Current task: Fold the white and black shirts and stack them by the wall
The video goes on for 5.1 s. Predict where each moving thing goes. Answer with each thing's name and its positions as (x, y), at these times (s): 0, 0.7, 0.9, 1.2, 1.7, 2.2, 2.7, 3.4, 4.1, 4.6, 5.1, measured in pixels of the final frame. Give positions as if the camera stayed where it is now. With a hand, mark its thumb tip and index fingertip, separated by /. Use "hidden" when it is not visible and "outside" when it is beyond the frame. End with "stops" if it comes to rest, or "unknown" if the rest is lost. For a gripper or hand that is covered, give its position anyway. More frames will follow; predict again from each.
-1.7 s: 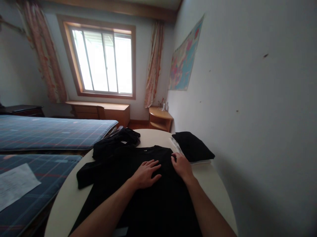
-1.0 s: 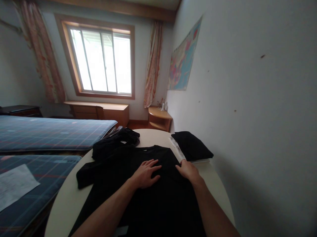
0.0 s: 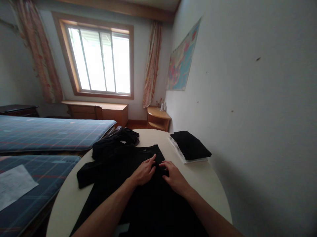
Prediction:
black Nike T-shirt: (140, 207) (140, 208) (140, 208) (140, 207) (142, 203) (144, 195) (145, 196) (143, 195) (142, 192) (142, 193) (150, 206)
left hand: (155, 167)/(157, 155) (154, 162)/(157, 160) (151, 159)/(153, 160) (152, 163)/(152, 160) (151, 160)/(152, 156) (144, 151)/(145, 150) (150, 157)/(145, 150) (145, 156)/(146, 154) (145, 156)/(139, 149) (146, 159)/(142, 151) (167, 178)/(164, 164)
right hand: (166, 177)/(159, 167) (166, 184)/(165, 181) (159, 194)/(156, 183) (162, 187)/(155, 185) (154, 179)/(154, 166) (171, 180)/(172, 179) (187, 207)/(178, 189) (185, 231)/(187, 222) (199, 210)/(188, 199) (199, 205)/(193, 203) (173, 182)/(166, 171)

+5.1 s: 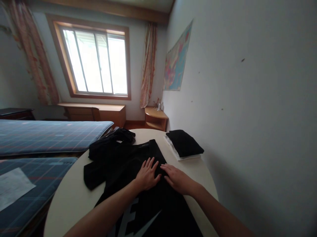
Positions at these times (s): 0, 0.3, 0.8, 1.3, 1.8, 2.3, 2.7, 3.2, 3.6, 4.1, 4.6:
black Nike T-shirt: (145, 201) (151, 208) (147, 203) (147, 202) (146, 202) (148, 203) (147, 204) (148, 203) (147, 202) (147, 202) (148, 198)
left hand: (161, 175)/(159, 162) (163, 175)/(164, 166) (150, 164)/(144, 155) (148, 161)/(145, 154) (115, 157)/(112, 151) (107, 162)/(103, 161) (110, 149)/(108, 145) (108, 155)/(102, 151) (126, 157)/(131, 146) (122, 167)/(129, 156) (121, 173)/(128, 171)
right hand: (166, 177)/(160, 168) (169, 169)/(164, 165) (157, 165)/(158, 158) (153, 163)/(157, 155) (156, 159)/(161, 155) (158, 161)/(163, 155) (158, 161)/(162, 155) (158, 161)/(161, 155) (156, 162)/(161, 154) (156, 161)/(161, 154) (143, 148)/(145, 148)

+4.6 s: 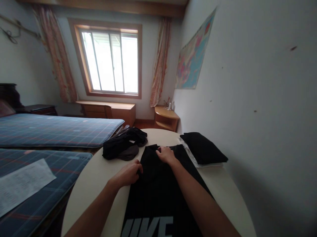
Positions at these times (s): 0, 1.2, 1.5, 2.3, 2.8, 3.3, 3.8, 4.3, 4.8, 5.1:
black Nike T-shirt: (163, 208) (165, 204) (164, 204) (164, 205) (167, 205) (178, 206) (179, 207) (170, 192) (164, 182) (164, 184)
left hand: (135, 176)/(142, 175) (139, 166)/(137, 162) (137, 169)/(135, 169) (141, 169)/(140, 163) (146, 172)/(145, 165) (159, 174)/(163, 164) (164, 186)/(166, 172) (153, 169)/(152, 166) (142, 179)/(143, 170) (145, 170)/(146, 166)
right hand: (157, 151)/(158, 150) (143, 152)/(141, 148) (141, 155)/(141, 151) (141, 149)/(147, 152) (143, 158)/(144, 153) (165, 156)/(164, 150) (168, 170)/(166, 163) (161, 158)/(161, 152) (161, 150)/(162, 145) (158, 176)/(158, 169)

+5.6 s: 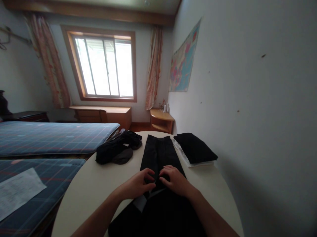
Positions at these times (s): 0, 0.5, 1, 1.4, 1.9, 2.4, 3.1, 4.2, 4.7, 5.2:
black Nike T-shirt: (158, 184) (159, 183) (159, 179) (159, 173) (160, 172) (161, 171) (159, 164) stops
left hand: (154, 187)/(154, 176) (151, 208)/(161, 187) (148, 197)/(155, 182) (149, 189)/(151, 173) (144, 209)/(155, 185) (151, 183)/(154, 178) (139, 169)/(145, 167) (148, 185)/(154, 178) (156, 190)/(159, 195) (155, 194)/(163, 198)
right hand: (161, 179)/(158, 178) (163, 179)/(163, 166) (166, 180)/(166, 169) (167, 174)/(166, 165) (167, 175)/(166, 165) (169, 171)/(168, 164) (144, 199)/(145, 183) (156, 195)/(156, 198) (170, 180)/(166, 181) (170, 181)/(166, 181)

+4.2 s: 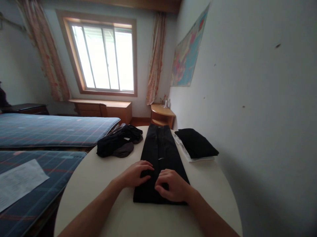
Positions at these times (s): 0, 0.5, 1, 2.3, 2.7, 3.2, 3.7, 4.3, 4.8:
black Nike T-shirt: (160, 159) (161, 159) (161, 159) (161, 162) (162, 172) (161, 185) (161, 196) stops
left hand: (149, 178)/(155, 171) (157, 183)/(160, 188) (156, 187)/(163, 190) (158, 204)/(164, 174) (159, 193)/(165, 182) (156, 179)/(159, 177) (153, 172)/(158, 163) (154, 172)/(156, 165) (157, 176)/(159, 162)
right hand: (156, 188)/(157, 190) (171, 174)/(166, 174) (170, 174)/(167, 175) (167, 179)/(164, 177) (168, 180)/(165, 177) (167, 178)/(165, 178) (165, 174)/(161, 171) (157, 161)/(158, 158) (160, 159)/(158, 156)

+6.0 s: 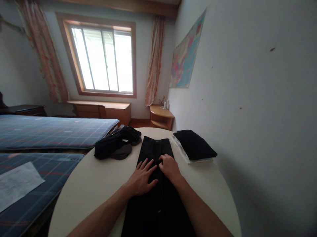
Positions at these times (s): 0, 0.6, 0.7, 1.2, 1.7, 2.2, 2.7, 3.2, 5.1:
black Nike T-shirt: (159, 199) (159, 199) (159, 199) (159, 197) (158, 186) (158, 173) (159, 169) (157, 165) (157, 159)
left hand: (157, 182)/(158, 166) (156, 181)/(157, 166) (155, 181)/(157, 167) (156, 178)/(156, 165) (152, 183)/(155, 172) (150, 181)/(155, 171) (153, 176)/(154, 166) (152, 176)/(151, 169) (146, 201)/(150, 182)
right hand: (162, 163)/(159, 161) (157, 165)/(156, 158) (158, 167)/(156, 158) (158, 173)/(159, 161) (161, 168)/(163, 159) (161, 166)/(163, 158) (162, 175)/(163, 175) (158, 176)/(159, 173) (161, 189)/(157, 185)

